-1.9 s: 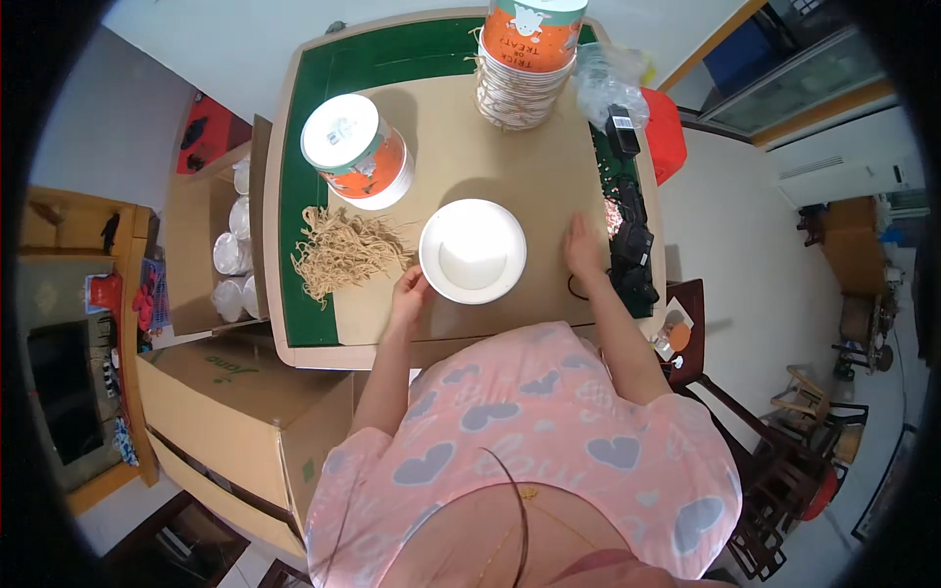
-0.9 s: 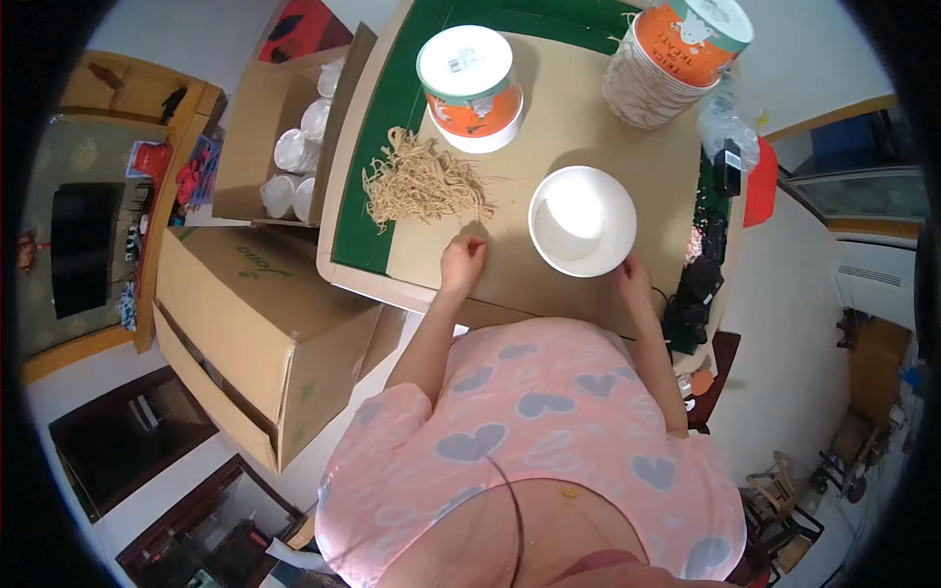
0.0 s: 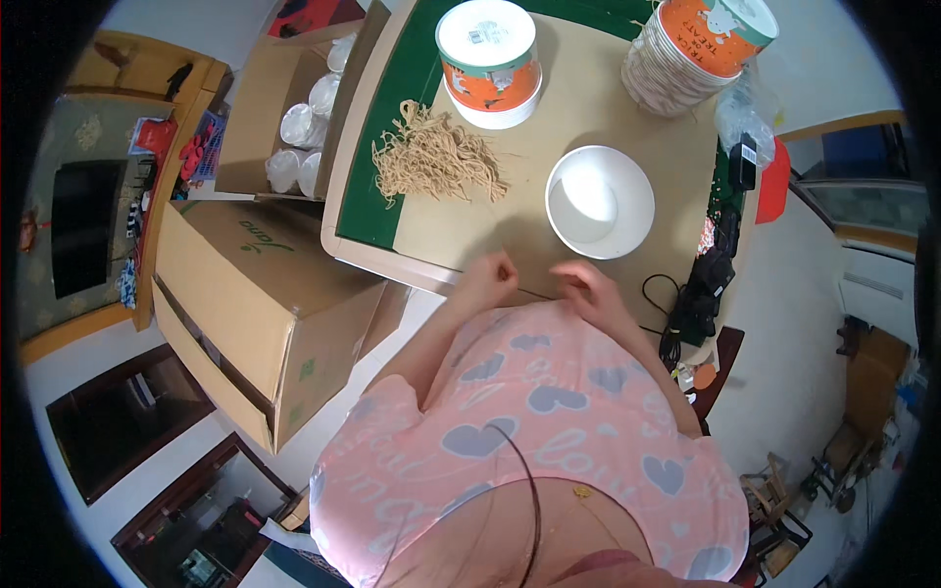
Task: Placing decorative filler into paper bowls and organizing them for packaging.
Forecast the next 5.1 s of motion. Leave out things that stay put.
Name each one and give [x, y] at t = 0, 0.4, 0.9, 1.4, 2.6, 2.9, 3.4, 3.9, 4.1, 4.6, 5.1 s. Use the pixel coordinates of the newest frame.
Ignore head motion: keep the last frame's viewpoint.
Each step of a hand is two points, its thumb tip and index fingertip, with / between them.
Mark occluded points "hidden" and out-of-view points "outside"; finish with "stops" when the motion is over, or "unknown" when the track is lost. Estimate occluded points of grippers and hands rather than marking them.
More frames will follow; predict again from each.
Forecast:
orange and white paper bucket: [600, 203] [600, 203] [600, 203] [600, 202] [584, 171] stops
piece of tan twine: [506, 240] [513, 266] [546, 245] [632, 265] [609, 220] [610, 235] [604, 207] [607, 204] [604, 195] [624, 207] [630, 210]
left hand: [512, 276]/[508, 275] [515, 270]/[512, 257] [528, 251]/[531, 216] [584, 267]/[587, 254] [605, 221]/[617, 211] [603, 222]/[607, 221] [590, 194]/[591, 194] [603, 199]/[606, 199] [609, 199]/[612, 196] [616, 218]/[610, 224] [616, 218]/[612, 221]
right hand: [570, 289]/[557, 273] [523, 280]/[515, 258] [560, 253]/[564, 255] [640, 270]/[638, 269] [613, 222]/[612, 221] [615, 232]/[613, 229] [620, 235]/[617, 219] [616, 214]/[618, 203] [614, 204]/[616, 203] [660, 195]/[661, 187] [641, 209]/[645, 211]

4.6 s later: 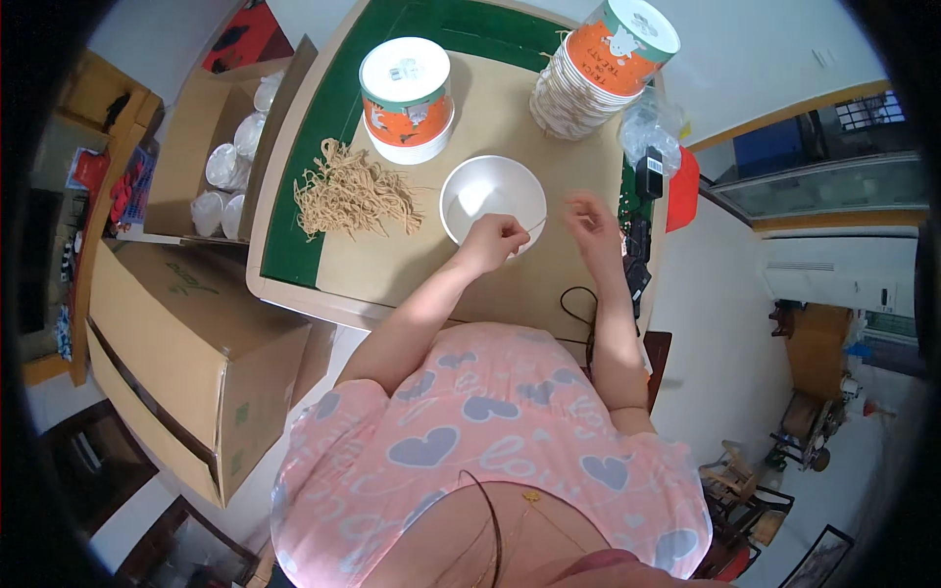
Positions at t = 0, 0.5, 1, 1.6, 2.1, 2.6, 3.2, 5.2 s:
orange and white paper bucket: [493, 203] [493, 203] [487, 212] [498, 207] [502, 200] [474, 238] [485, 225] [482, 230]
piece of tan twine: [534, 226] [539, 228] [510, 243] [510, 244] [514, 243] [506, 242] [520, 248] [519, 243]
left hand: [527, 237]/[521, 244] [527, 237]/[522, 241] [512, 280]/[508, 266] [502, 264]/[504, 258] [501, 256]/[505, 251] [507, 242]/[499, 238] [502, 261]/[517, 260] [518, 247]/[518, 245]
right hand: [567, 210]/[567, 203] [549, 225]/[554, 226] [517, 237]/[523, 240] [518, 231]/[519, 243] [518, 225]/[518, 237] [512, 252]/[519, 251] [521, 230]/[523, 235] [527, 248]/[525, 243]

